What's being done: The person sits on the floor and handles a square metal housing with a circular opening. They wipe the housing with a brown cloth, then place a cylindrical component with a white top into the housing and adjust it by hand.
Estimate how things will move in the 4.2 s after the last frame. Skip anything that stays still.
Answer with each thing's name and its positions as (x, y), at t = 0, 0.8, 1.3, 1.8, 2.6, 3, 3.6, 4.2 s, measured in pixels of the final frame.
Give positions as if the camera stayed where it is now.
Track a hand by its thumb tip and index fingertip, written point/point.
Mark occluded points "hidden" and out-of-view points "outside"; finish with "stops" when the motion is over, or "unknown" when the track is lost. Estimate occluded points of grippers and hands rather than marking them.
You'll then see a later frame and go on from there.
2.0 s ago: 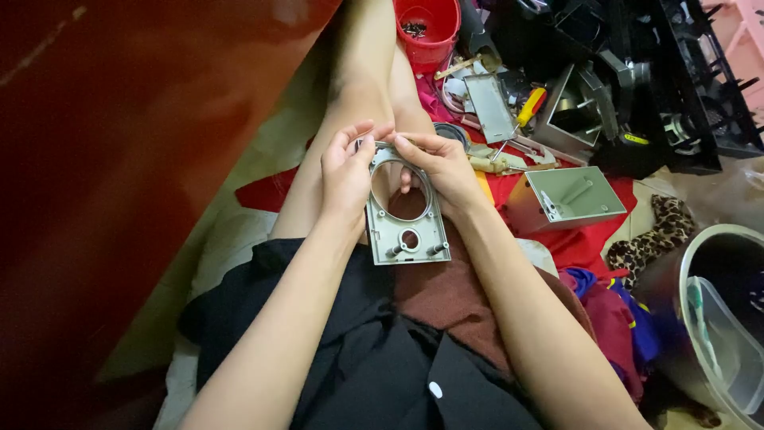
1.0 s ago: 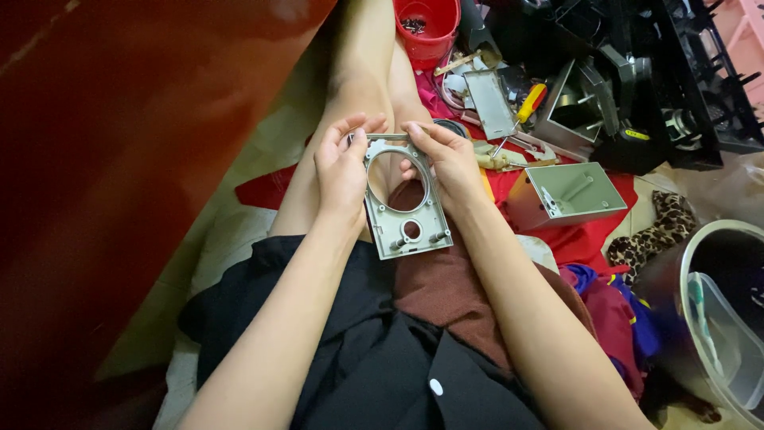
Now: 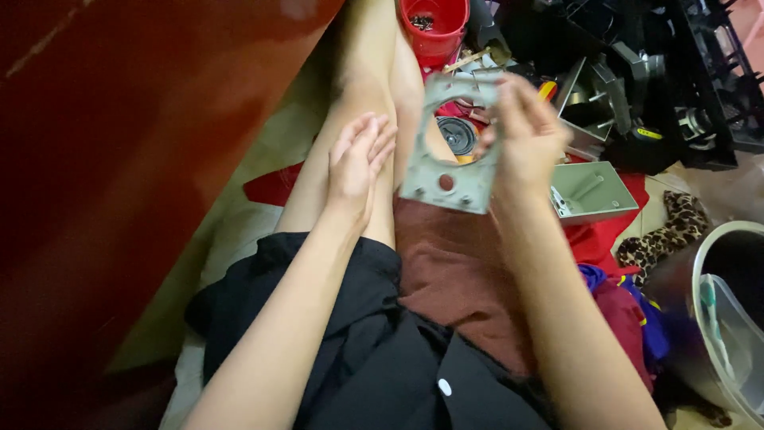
gray rectangular housing plate with circular opening: (454, 146) (371, 178) (368, 170) (371, 169) (375, 176) (371, 173) (368, 178) (366, 178)
left hand: (369, 126)/(375, 116) (329, 108)/(385, 112) (351, 116)/(391, 118) (345, 116)/(376, 117) (328, 131)/(356, 110) (333, 124)/(363, 104) stops
right hand: (505, 87)/(503, 77) (370, 139)/(368, 125) (367, 157)/(372, 146) (340, 133)/(350, 136) (309, 124)/(323, 148) (327, 120)/(328, 139) (327, 138)/(325, 143) (329, 140)/(322, 140)

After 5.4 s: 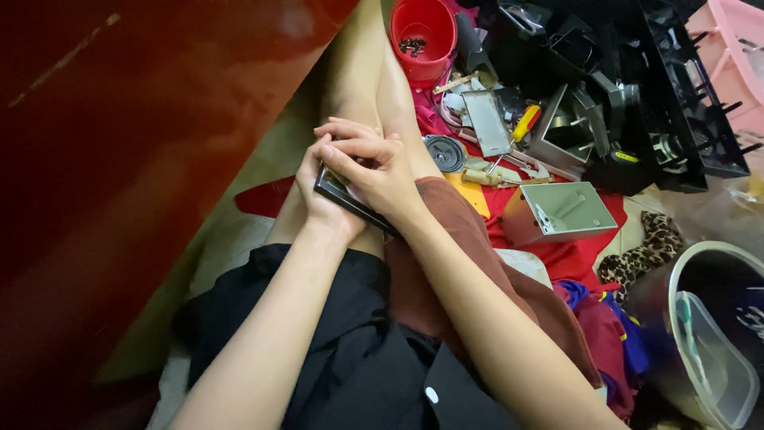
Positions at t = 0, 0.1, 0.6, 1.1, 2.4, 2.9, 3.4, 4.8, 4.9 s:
left hand: (328, 135)/(360, 120) (327, 136)/(359, 121) (326, 134)/(357, 119) (329, 132)/(362, 119) (335, 134)/(368, 125) stops

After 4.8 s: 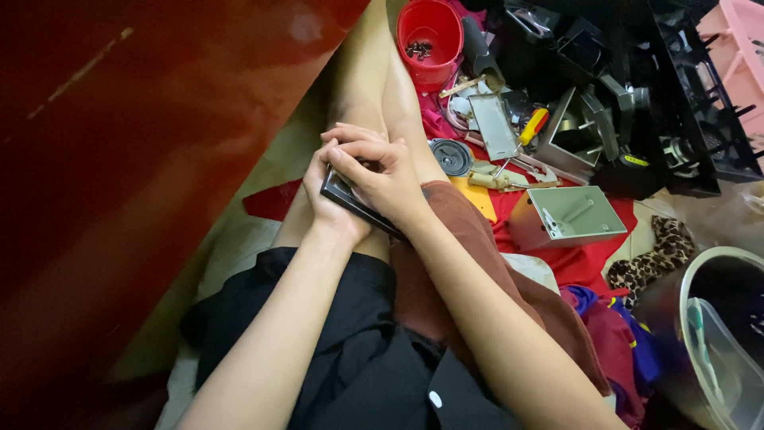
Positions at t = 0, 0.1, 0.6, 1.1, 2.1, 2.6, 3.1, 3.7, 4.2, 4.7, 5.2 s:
right hand: (332, 157)/(328, 158) (330, 156)/(327, 154) (357, 144)/(364, 137) (369, 140)/(378, 136) (370, 137)/(375, 137) (373, 134)/(378, 133) (365, 140)/(371, 138) stops

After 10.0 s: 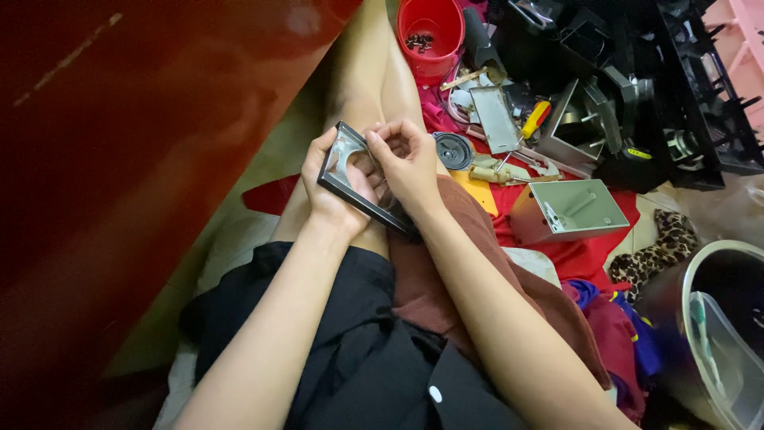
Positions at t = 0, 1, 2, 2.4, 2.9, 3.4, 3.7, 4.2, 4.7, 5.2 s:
gray rectangular housing plate with circular opening: (369, 182) (375, 189) (394, 180) (397, 179) stops
left hand: (332, 127)/(373, 124) (343, 146)/(362, 152) (349, 150)/(376, 146) (351, 153)/(378, 143) (369, 151)/(393, 168) (377, 157)/(395, 166) (372, 158)/(391, 163) (371, 159)/(389, 156) stops
right hand: (366, 137)/(375, 140) (386, 140)/(394, 143) (390, 172)/(401, 176) (393, 176)/(403, 179) (431, 160)/(440, 158) (432, 156)/(439, 154) stops

